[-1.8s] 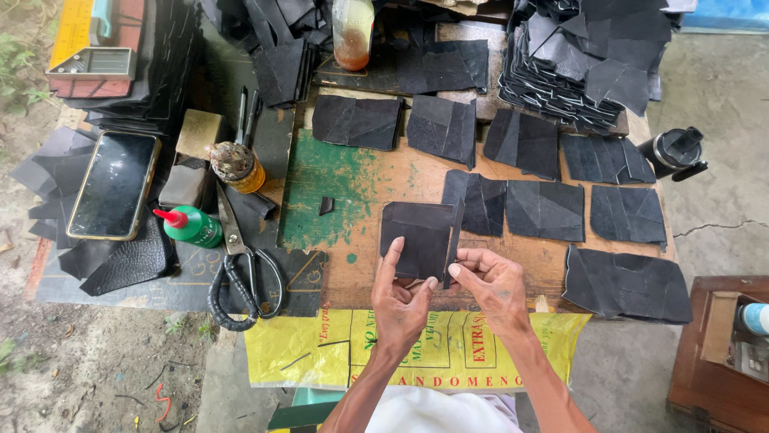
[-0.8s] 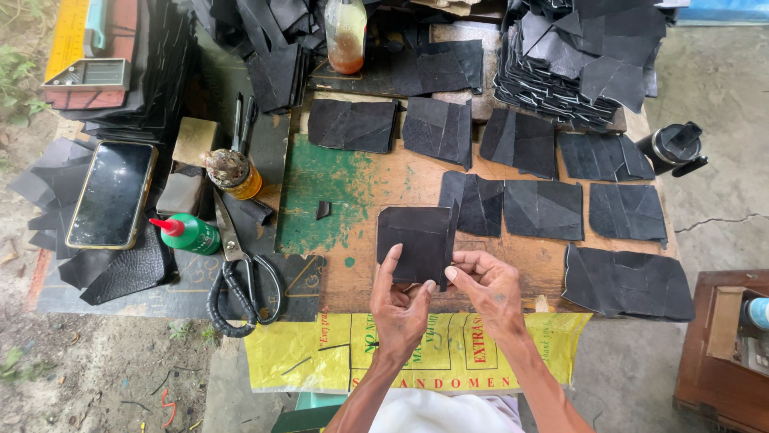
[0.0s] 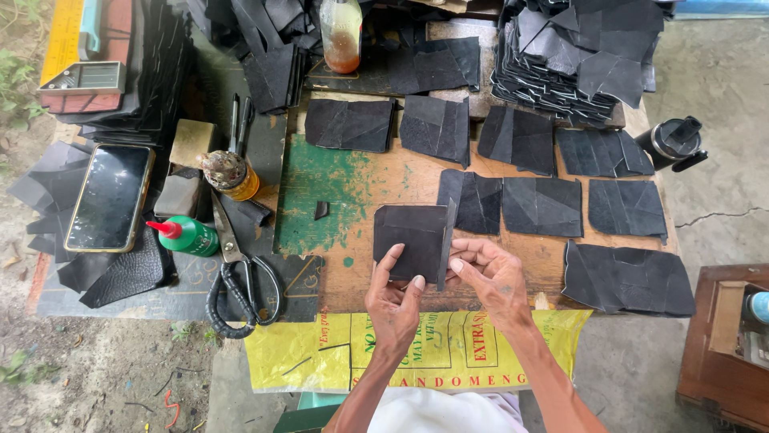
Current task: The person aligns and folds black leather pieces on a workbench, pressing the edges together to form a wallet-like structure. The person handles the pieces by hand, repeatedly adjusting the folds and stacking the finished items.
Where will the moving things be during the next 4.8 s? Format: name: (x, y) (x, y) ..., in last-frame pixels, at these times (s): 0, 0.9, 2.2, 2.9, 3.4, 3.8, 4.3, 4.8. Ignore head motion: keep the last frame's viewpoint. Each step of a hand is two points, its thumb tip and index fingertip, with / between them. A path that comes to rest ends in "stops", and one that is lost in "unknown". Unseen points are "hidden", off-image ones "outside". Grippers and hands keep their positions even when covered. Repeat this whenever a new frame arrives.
square black leather piece: (410, 244) (416, 244) (409, 228) (411, 230) stops
narrow black leather strip: (446, 245) (453, 246) (459, 230) (453, 231) (452, 231) (452, 233) (452, 235) (451, 239)
left hand: (420, 278)/(400, 245) (430, 281)/(403, 244) (431, 270)/(397, 227) stops

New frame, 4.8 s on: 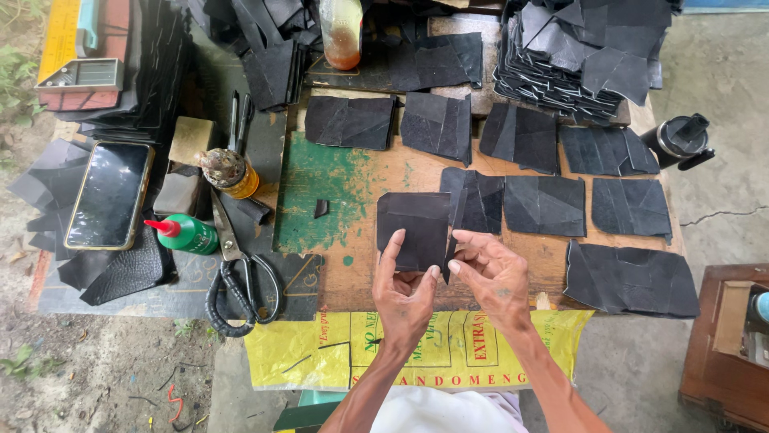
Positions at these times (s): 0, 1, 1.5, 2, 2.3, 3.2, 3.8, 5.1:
square black leather piece: (413, 232) (415, 232) (417, 237) (412, 258) (412, 264) (410, 271) (413, 274) (414, 276)
narrow black leather strip: (452, 236) (451, 238) (460, 237) (455, 251) (454, 253) (450, 264) (450, 268) (450, 271)
left hand: (433, 268)/(401, 229) (428, 268)/(403, 230) (399, 229)/(358, 182) (429, 268)/(432, 237) (432, 269)/(440, 243) (431, 272)/(438, 252) (433, 269)/(445, 247) (433, 264)/(447, 240)
right hand: (452, 265)/(455, 233) (448, 268)/(457, 236) (456, 268)/(462, 238) (461, 276)/(460, 252) (457, 281)/(457, 254) (460, 284)/(454, 246) (453, 273)/(449, 240) (455, 270)/(454, 246)

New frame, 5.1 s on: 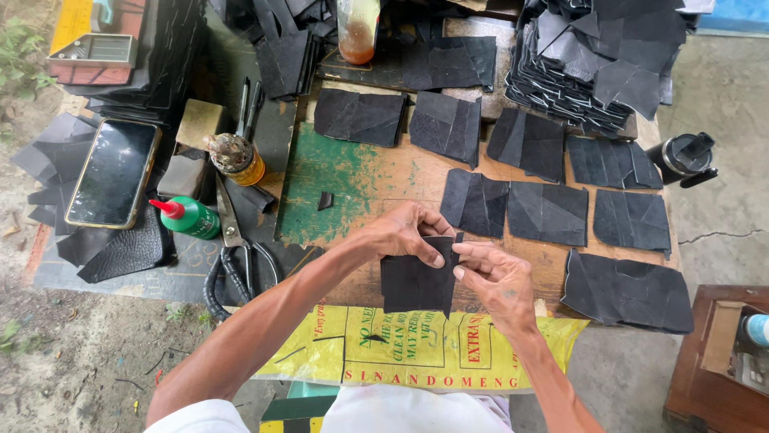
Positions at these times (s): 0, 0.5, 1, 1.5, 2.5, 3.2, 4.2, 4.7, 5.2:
left hand: (437, 266)/(452, 243) (438, 269)/(450, 244) (439, 270)/(452, 247) (441, 264)/(451, 239) (445, 264)/(454, 240) (449, 253)/(455, 237) (443, 259)/(453, 230) stops
right hand: (458, 273)/(458, 248) (459, 273)/(456, 248) (458, 273)/(459, 247) (464, 269)/(463, 244) (458, 268)/(463, 245) (467, 258)/(469, 241) (470, 256)/(462, 247) (456, 262)/(456, 274) (461, 261)/(454, 267)

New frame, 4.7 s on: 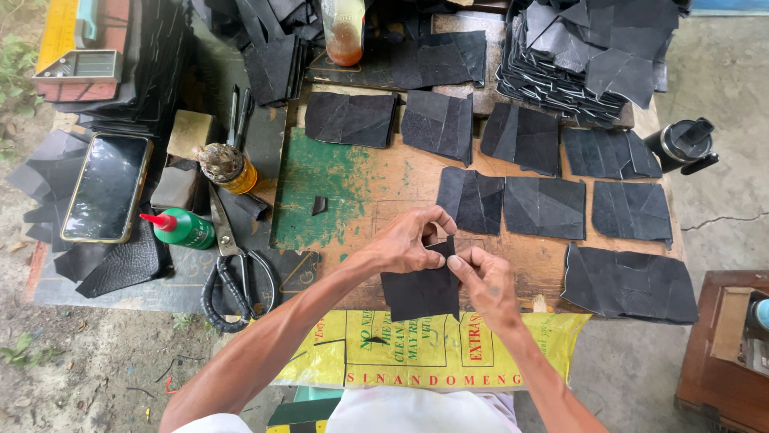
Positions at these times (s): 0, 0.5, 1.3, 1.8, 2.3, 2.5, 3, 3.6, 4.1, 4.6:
square black leather piece: (419, 285) (417, 276) (414, 274) (409, 260) (354, 243) (356, 241) (373, 237) stops
narrow black leather strip: (454, 279) (453, 275) (448, 267) (442, 250) (388, 244) (388, 241) (405, 239) hidden hidden hidden
black patchwork leather piece: (470, 200) (470, 200) (470, 200) (470, 200) (470, 200) (468, 202) (486, 200) (446, 269) stops
left hand: (439, 263)/(447, 233) (437, 259)/(444, 227) (433, 255)/(433, 226) (393, 253)/(377, 219) (384, 269)/(373, 250) (388, 268)/(369, 238) (410, 292)/(409, 285) (440, 265)/(436, 242) (435, 274)/(434, 241) (437, 273)/(433, 242)
right hand: (452, 262)/(452, 273) (456, 261)/(449, 267) (445, 277)/(439, 286) (443, 281)/(441, 294) (430, 263)/(427, 252) (448, 232)/(458, 201) (503, 220)/(507, 196) (467, 264)/(484, 216) (450, 276)/(452, 233) (453, 274)/(458, 238)

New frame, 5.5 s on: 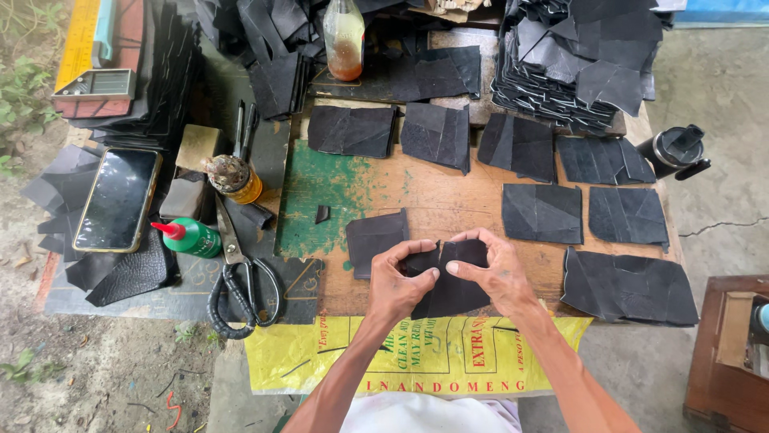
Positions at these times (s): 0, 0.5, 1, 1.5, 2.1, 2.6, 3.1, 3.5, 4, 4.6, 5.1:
left hand: (436, 270)/(433, 245) (436, 267)/(434, 249) (436, 260)/(435, 249) (433, 258)/(432, 251) (434, 257)/(431, 253) (431, 256)/(426, 249) (432, 255)/(425, 249) (432, 258)/(426, 250) (430, 255)/(418, 251) (428, 261)/(422, 248) (433, 264)/(424, 256)

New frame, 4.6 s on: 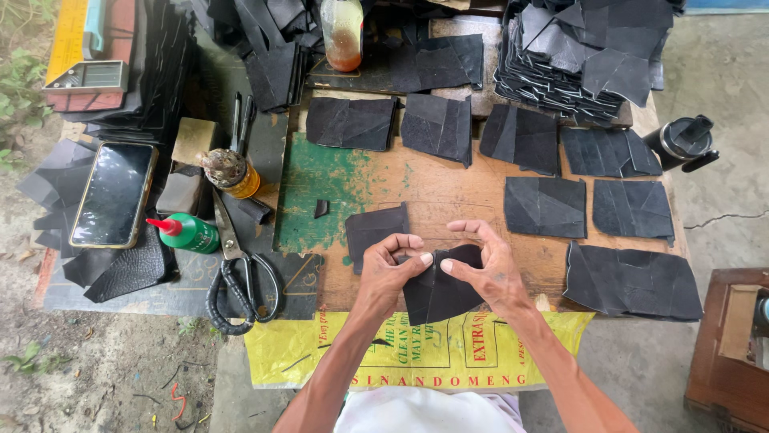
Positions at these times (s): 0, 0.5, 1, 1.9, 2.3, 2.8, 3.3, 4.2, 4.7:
black patchwork leather piece: (442, 285) (439, 285) (446, 287) (444, 279) (453, 259) (460, 259) (446, 280) stops
left hand: (427, 258)/(421, 245) (432, 261)/(424, 253) (431, 268)/(423, 240) (429, 257)/(411, 235) (426, 254)/(409, 225) (433, 260)/(419, 234) (433, 265)/(422, 238) (434, 260)/(422, 235) (433, 268)/(422, 241)
right hand: (443, 269)/(451, 229) (441, 271)/(447, 237) (439, 280)/(446, 231) (458, 268)/(458, 229) (446, 272)/(457, 237) (450, 262)/(461, 233) (479, 268)/(466, 240) (450, 267)/(458, 240) (443, 282)/(447, 248)

